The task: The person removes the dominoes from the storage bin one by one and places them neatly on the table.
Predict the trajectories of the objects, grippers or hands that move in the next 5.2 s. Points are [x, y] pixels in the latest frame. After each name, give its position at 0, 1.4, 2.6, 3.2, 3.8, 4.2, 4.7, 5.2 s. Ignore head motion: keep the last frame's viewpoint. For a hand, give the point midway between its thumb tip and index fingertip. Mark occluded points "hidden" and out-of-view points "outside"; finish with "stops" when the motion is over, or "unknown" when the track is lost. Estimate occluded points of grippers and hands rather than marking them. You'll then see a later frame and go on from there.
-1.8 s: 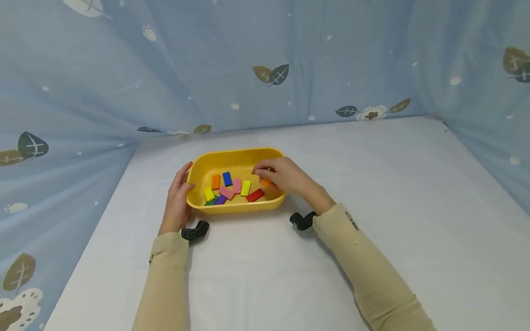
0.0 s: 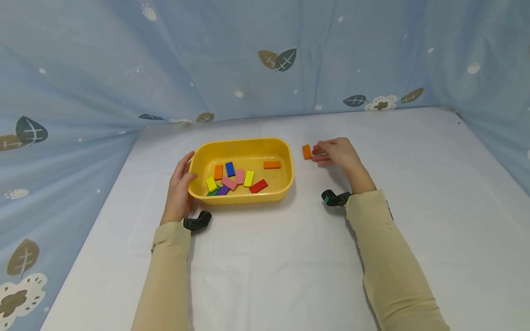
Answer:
red domino: [258, 186] [258, 186] hidden [249, 192] [253, 186] [255, 170] [283, 140] [309, 142]
right hand: [316, 145] [257, 168] [257, 193] [249, 195] [248, 189] [254, 169] [285, 140] [311, 142]

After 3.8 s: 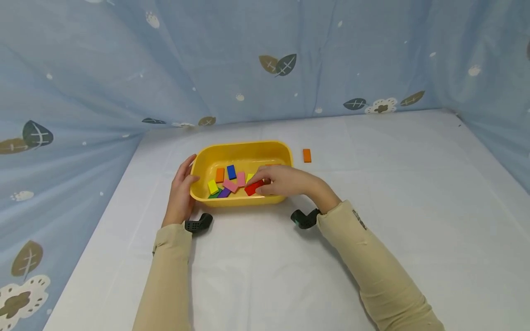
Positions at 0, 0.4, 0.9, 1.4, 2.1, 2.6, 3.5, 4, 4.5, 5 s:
red domino: [253, 188] [256, 172] [284, 142] [310, 144] [317, 153] stops
right hand: [249, 191] [255, 171] [285, 143] [312, 145] [321, 152] [319, 154] [320, 147] [303, 138] [271, 155] [264, 172]

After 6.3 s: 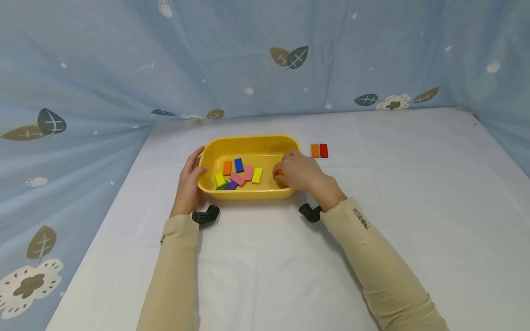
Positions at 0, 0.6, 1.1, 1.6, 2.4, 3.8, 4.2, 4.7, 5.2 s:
orange domino: [279, 179] [278, 182] hidden hidden [271, 184] [324, 143] [331, 145] [335, 150] [335, 149]
right hand: [275, 179] [269, 175] [271, 186] [271, 191] [264, 187] [323, 138] [331, 139] [334, 144] [335, 145]

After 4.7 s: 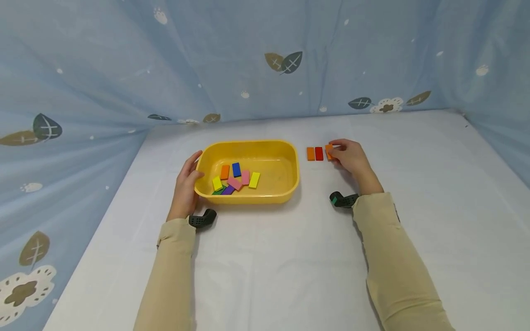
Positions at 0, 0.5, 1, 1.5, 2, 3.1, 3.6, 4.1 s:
right hand: [329, 146] [330, 147] [329, 148] [329, 148] [329, 150] [330, 150] [322, 135] [301, 134]

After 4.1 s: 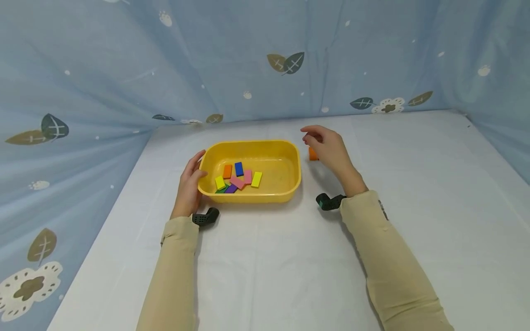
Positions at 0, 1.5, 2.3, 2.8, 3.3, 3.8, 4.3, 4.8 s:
right hand: [303, 133] [249, 179] [250, 187] [251, 193] [257, 194] [256, 193] [253, 191] [256, 178]

